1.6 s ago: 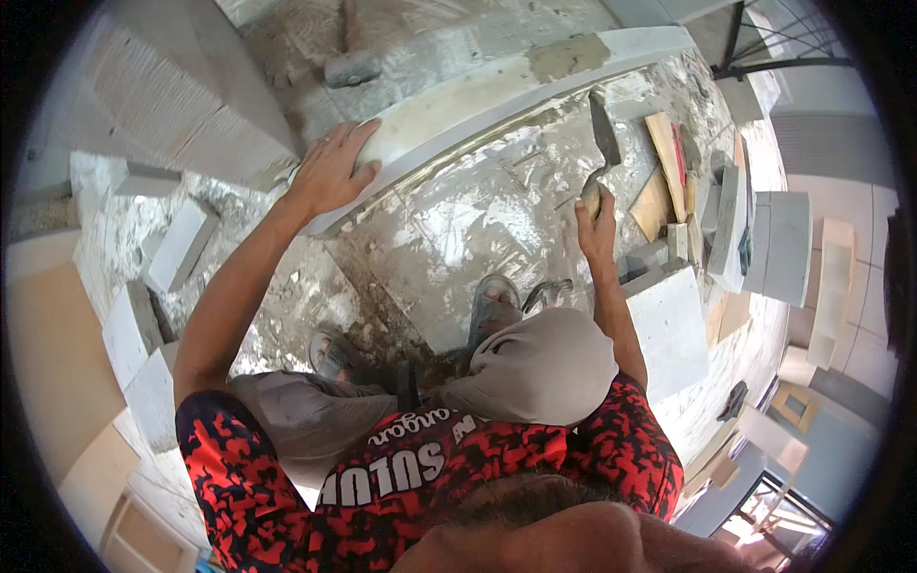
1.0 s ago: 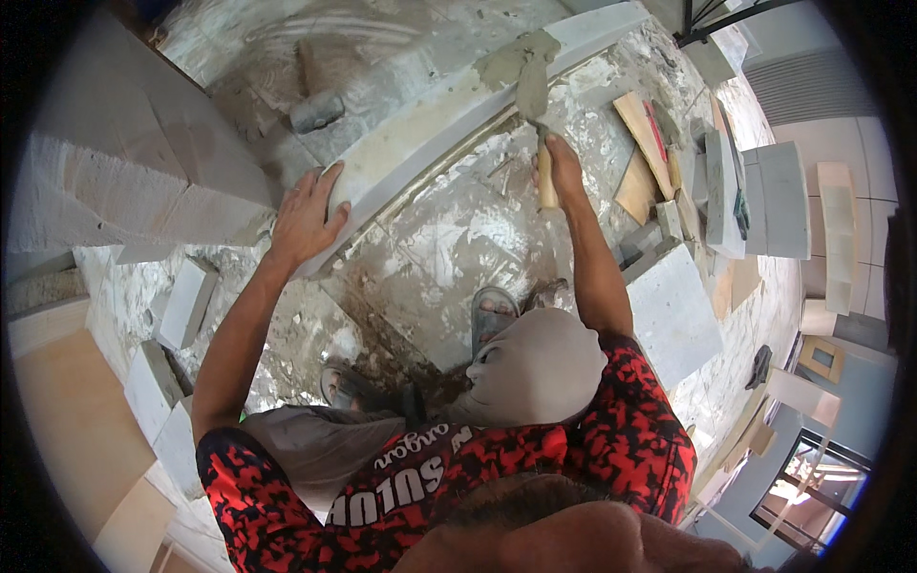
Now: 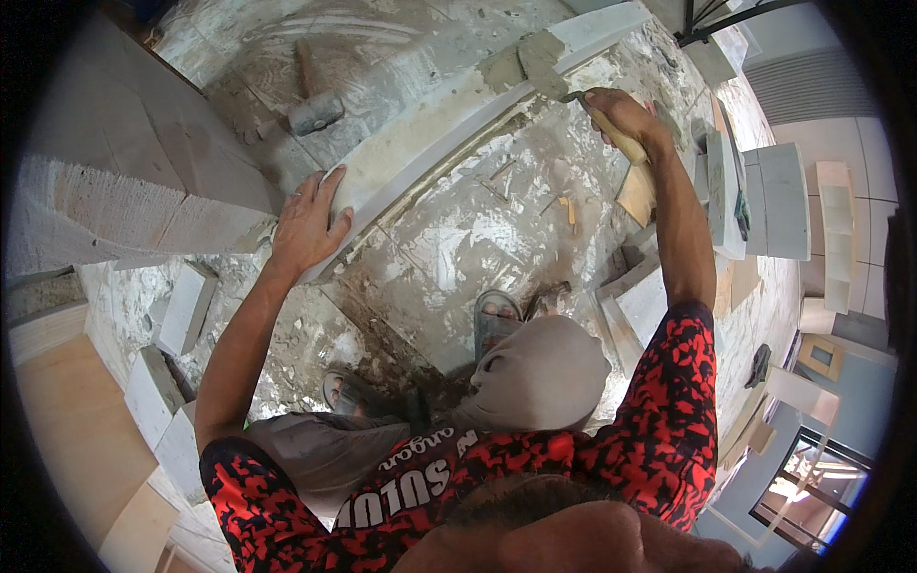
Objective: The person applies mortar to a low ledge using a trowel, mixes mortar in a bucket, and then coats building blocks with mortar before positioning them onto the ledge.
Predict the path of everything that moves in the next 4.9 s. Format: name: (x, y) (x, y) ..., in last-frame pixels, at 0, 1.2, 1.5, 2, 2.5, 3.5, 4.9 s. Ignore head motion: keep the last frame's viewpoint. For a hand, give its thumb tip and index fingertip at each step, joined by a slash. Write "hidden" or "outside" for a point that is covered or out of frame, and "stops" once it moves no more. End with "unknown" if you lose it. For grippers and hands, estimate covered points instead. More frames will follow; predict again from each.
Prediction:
wooden-handled steel trowel: (567, 96) (580, 100) (545, 107) (581, 105) (547, 103) (571, 14) (535, 46)
right hand: (589, 96)/(583, 105) (601, 100)/(593, 112) (569, 115)/(563, 122) (601, 110)/(593, 118) (570, 106)/(569, 107) (603, 30)/(595, 21) (548, 53)/(530, 39)

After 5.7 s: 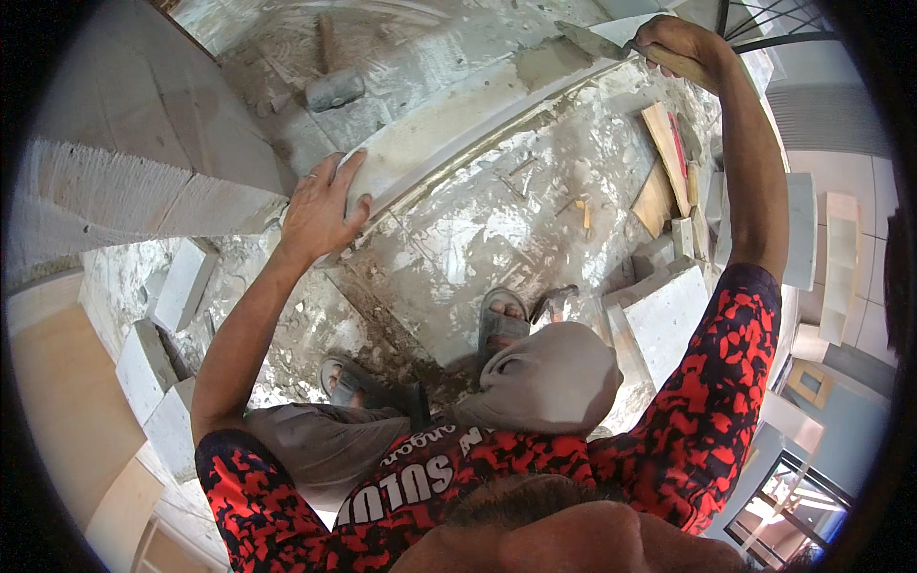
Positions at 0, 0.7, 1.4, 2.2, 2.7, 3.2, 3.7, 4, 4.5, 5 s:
wooden-handled steel trowel: (623, 53) (527, 14) (542, 127) (513, 129) (536, 110) (619, 96) (599, 89) (629, 80) (475, 159) (610, 85)
right hand: (640, 33)/(641, 45) (526, 14)/(536, 22) (578, 125)/(572, 123) (513, 143)/(508, 141) (543, 123)/(535, 123) (632, 96)/(628, 111) (616, 99)/(605, 88) (637, 90)/(631, 94) (488, 180)/(479, 179) (626, 86)/(621, 99)

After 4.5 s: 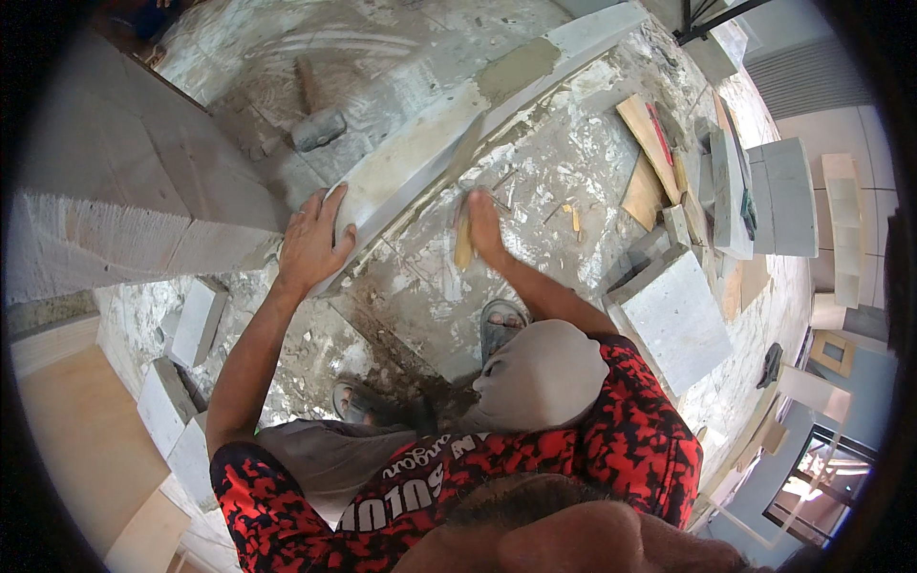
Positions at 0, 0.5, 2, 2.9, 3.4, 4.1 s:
wooden-handled steel trowel: (464, 179) (585, 88) (631, 22) (469, 217) (456, 274) (391, 273)
left hand: (348, 229)/(339, 186) (354, 226)/(344, 184) (354, 228)/(343, 185) (335, 251)/(328, 213) (259, 320)/(258, 304) (380, 363)/(384, 348)
right hand: (478, 197)/(471, 198) (599, 87)/(598, 100) (633, 41)/(642, 40) (484, 202)/(471, 209) (490, 297)/(484, 280) (418, 299)/(420, 280)

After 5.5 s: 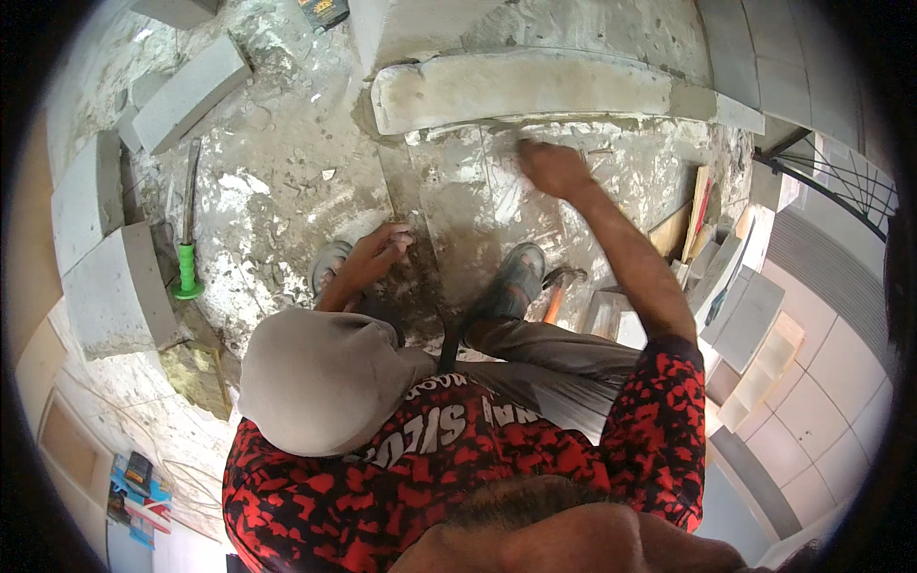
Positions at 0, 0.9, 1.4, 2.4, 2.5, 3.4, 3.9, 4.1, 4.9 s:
wooden-handled steel trowel: (513, 148) (395, 203) (372, 205) (339, 144) (343, 145) (370, 168) (375, 155) (375, 147) (372, 187)
left hand: (402, 244)/(407, 230) (400, 294)/(403, 290) (345, 286)/(357, 292) (340, 269)/(354, 266) (339, 268)/(353, 265) (339, 268)/(354, 263) stops
right hand: (525, 160)/(529, 152) (376, 224)/(387, 229) (355, 216)/(356, 227) (325, 147)/(332, 158) (329, 146)/(339, 158) (357, 172)/(356, 185) (361, 169)/(358, 180) (359, 164)/(362, 177) (360, 200)/(364, 214)

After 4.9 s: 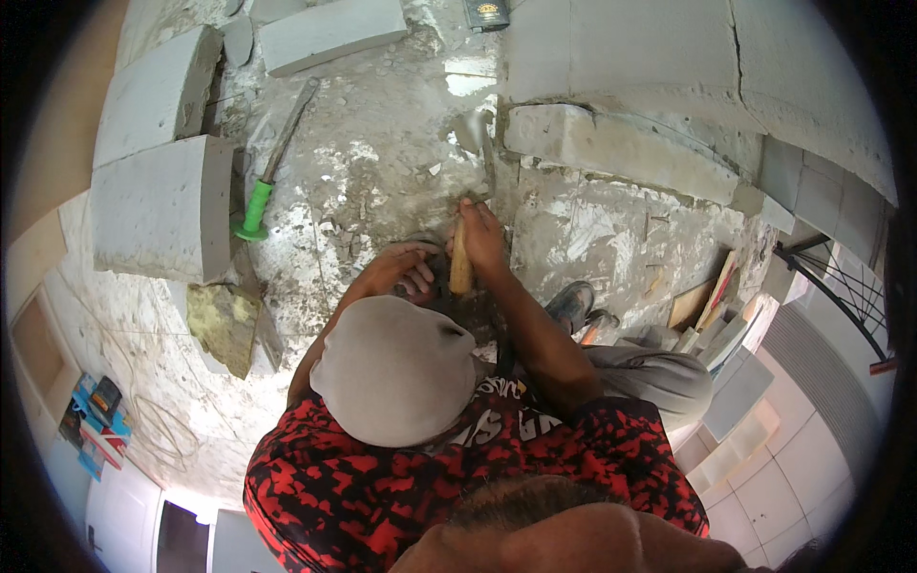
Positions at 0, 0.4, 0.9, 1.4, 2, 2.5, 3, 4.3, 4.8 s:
wooden-handled steel trowel: (479, 192) (481, 184) (482, 179) (474, 164) (459, 144) (495, 190) (531, 234) (523, 231) (521, 230)
left hand: (422, 253)/(436, 252) (420, 254)/(434, 254) (421, 254)/(436, 253) (420, 255)/(434, 254) (420, 250)/(432, 252) (420, 251)/(429, 261) (437, 222)/(441, 226) (355, 355)/(341, 352) (266, 325)/(214, 306)
right hand: (466, 201)/(460, 214) (468, 195)/(465, 204) (472, 186)/(462, 196) (465, 171)/(461, 181) (452, 144)/(452, 146) (466, 192)/(467, 193) (572, 272)/(571, 239) (558, 247)/(551, 226) (549, 245)/(542, 222)

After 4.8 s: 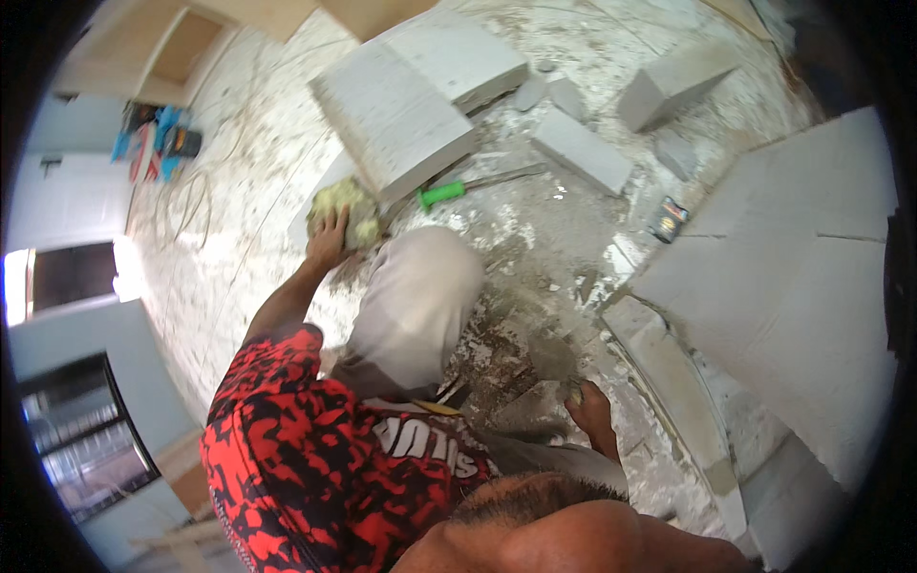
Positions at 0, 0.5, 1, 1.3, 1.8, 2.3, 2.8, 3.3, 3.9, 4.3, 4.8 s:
wooden-handled steel trowel: (560, 374) (540, 351) (496, 318) (514, 345) stops
dirty yellow sponge: (345, 213) (279, 196) (408, 279) (424, 432) (385, 553) (382, 566) hidden hidden hidden hidden (392, 540)
left hand: (358, 252)/(347, 202) (278, 202)/(289, 182) (381, 265)/(390, 251) (399, 377)/(407, 372) (381, 537)/(394, 527) (389, 549)/(389, 537) (394, 539)/(390, 530) (399, 542)/(393, 533) (400, 541)/(394, 529) (398, 535)/(393, 526) (408, 528)/(412, 511)
right hand: (568, 397)/(577, 381) (528, 390)/(550, 380) (475, 320)/(506, 311) (430, 443)/(448, 418) (363, 524)/(378, 519) (385, 540)/(391, 530) (388, 527)/(390, 522) (391, 532)/(393, 525) (391, 521)/(392, 519) (390, 524)/(391, 516) (399, 536)/(400, 527)

